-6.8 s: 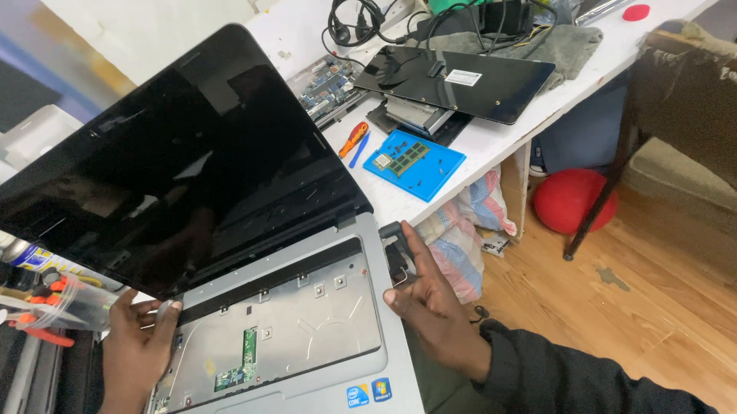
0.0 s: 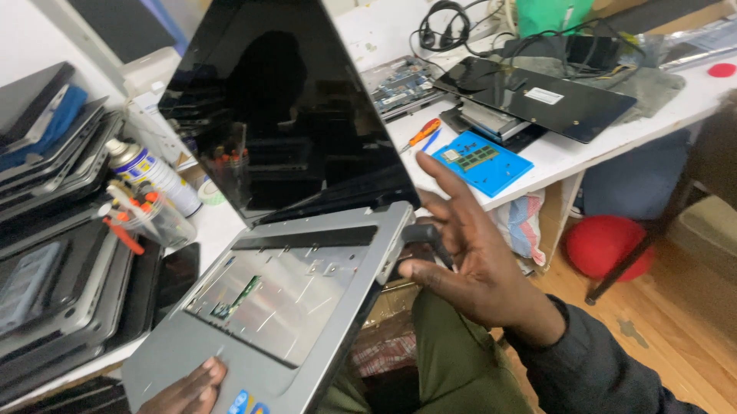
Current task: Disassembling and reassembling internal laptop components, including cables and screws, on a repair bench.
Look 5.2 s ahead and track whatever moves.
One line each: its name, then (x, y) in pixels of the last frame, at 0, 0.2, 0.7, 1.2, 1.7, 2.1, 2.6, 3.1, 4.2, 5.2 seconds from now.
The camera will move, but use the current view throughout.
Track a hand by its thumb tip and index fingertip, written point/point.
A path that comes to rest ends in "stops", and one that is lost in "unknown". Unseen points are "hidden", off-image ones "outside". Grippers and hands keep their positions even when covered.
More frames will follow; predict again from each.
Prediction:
silver laptop with keyboard removed: (305, 230) (303, 234) (286, 245) (287, 244) (288, 243) (288, 243) (284, 245) (285, 244) (282, 245) (308, 224)
left hand: (200, 412)/(216, 372) outside/(217, 372) outside/(214, 389) outside/(222, 388) outside/(219, 393) outside/(220, 392) outside/(222, 394) outside/(227, 389) outside/(234, 390) (244, 397)/(250, 355)
right hand: (406, 263)/(415, 166) (401, 263)/(390, 217) (397, 260)/(389, 222) (401, 258)/(392, 224) (401, 260)/(395, 226) (401, 261)/(394, 225) (423, 250)/(389, 214) (420, 249)/(389, 221) (423, 248)/(392, 220) (415, 243)/(423, 229)

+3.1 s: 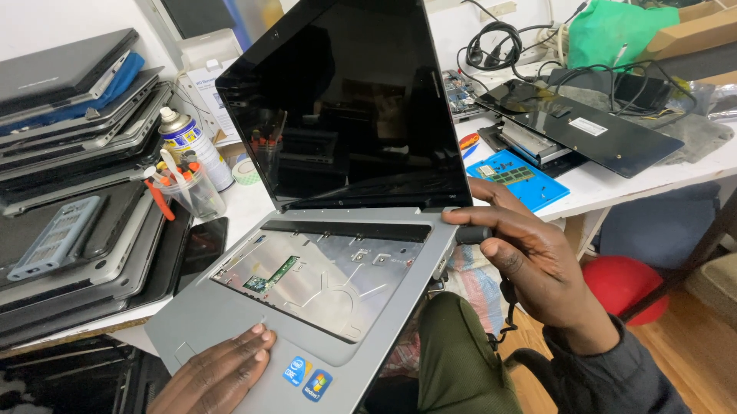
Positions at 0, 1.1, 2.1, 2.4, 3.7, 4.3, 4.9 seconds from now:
black charger plug with cable: (473, 235) (475, 234) (474, 223) (513, 216) (481, 232) stops
left hand: (252, 391)/(266, 353) (257, 399)/(273, 354) (256, 372)/(266, 332) (251, 389)/(259, 338) (266, 387)/(269, 344) (278, 399)/(278, 354) (282, 395)/(278, 355)
right hand: (484, 243)/(452, 214) (487, 243)/(454, 213) (477, 238)/(486, 226) (519, 227)/(524, 222) (497, 238)/(469, 187) stops

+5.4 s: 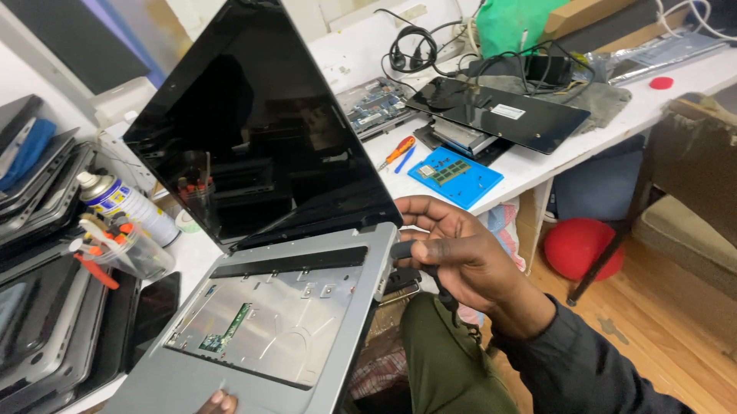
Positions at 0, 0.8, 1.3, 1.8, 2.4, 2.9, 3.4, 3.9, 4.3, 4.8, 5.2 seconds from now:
black charger plug with cable: (403, 250) (413, 249) (414, 249) (412, 248) (414, 247) (414, 247) (418, 243) hidden hidden hidden hidden
right hand: (417, 251)/(395, 206) (422, 233)/(397, 204) (423, 232)/(395, 205) (424, 238)/(393, 205) (425, 239)/(392, 203) (425, 238)/(394, 204) (426, 236)/(396, 202) (405, 241)/(393, 210) (409, 240)/(403, 208) (405, 232)/(406, 198) (415, 225)/(427, 197)

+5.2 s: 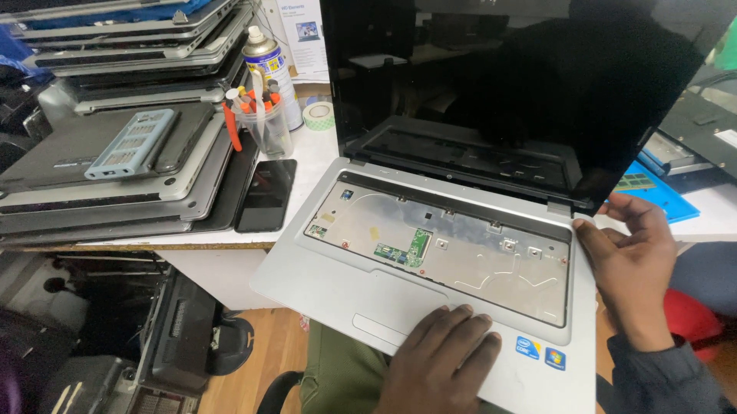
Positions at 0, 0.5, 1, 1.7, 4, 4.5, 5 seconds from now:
silver laptop with keyboard removed: (458, 193) (457, 193) (459, 190) (461, 190) (476, 190) (474, 188) (437, 190)
black charger plug with cable: hidden hidden hidden hidden (614, 241) (612, 239) (599, 238)
left hand: (485, 353)/(494, 340) (484, 386)/(487, 348) (378, 188)/(389, 157) (366, 191)/(396, 154) unknown
right hand: (581, 222)/(614, 197) (583, 219)/(607, 198) (587, 220)/(608, 193) (589, 224)/(607, 194) (619, 253)/(605, 224) (617, 251)/(602, 226) (594, 246)/(589, 223)

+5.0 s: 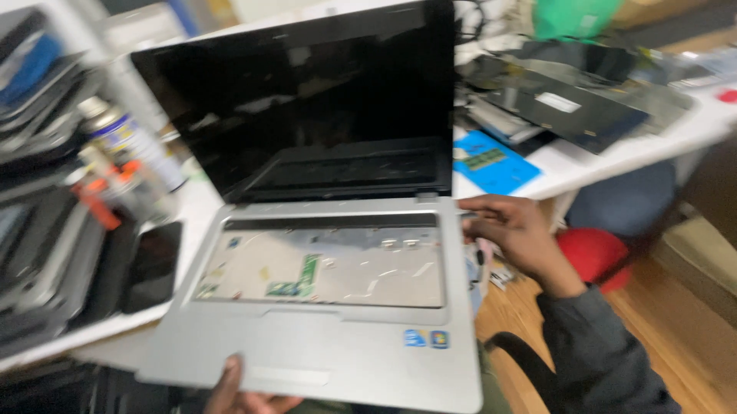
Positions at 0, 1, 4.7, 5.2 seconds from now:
silver laptop with keyboard removed: (322, 213) (340, 215) (323, 215) (326, 215)
left hand: (242, 358)/(286, 346) (263, 368)/(276, 348) (262, 365)/(280, 338) (177, 383)/(170, 382)
right hand: (466, 227)/(458, 206) (483, 214)/(481, 197) unknown

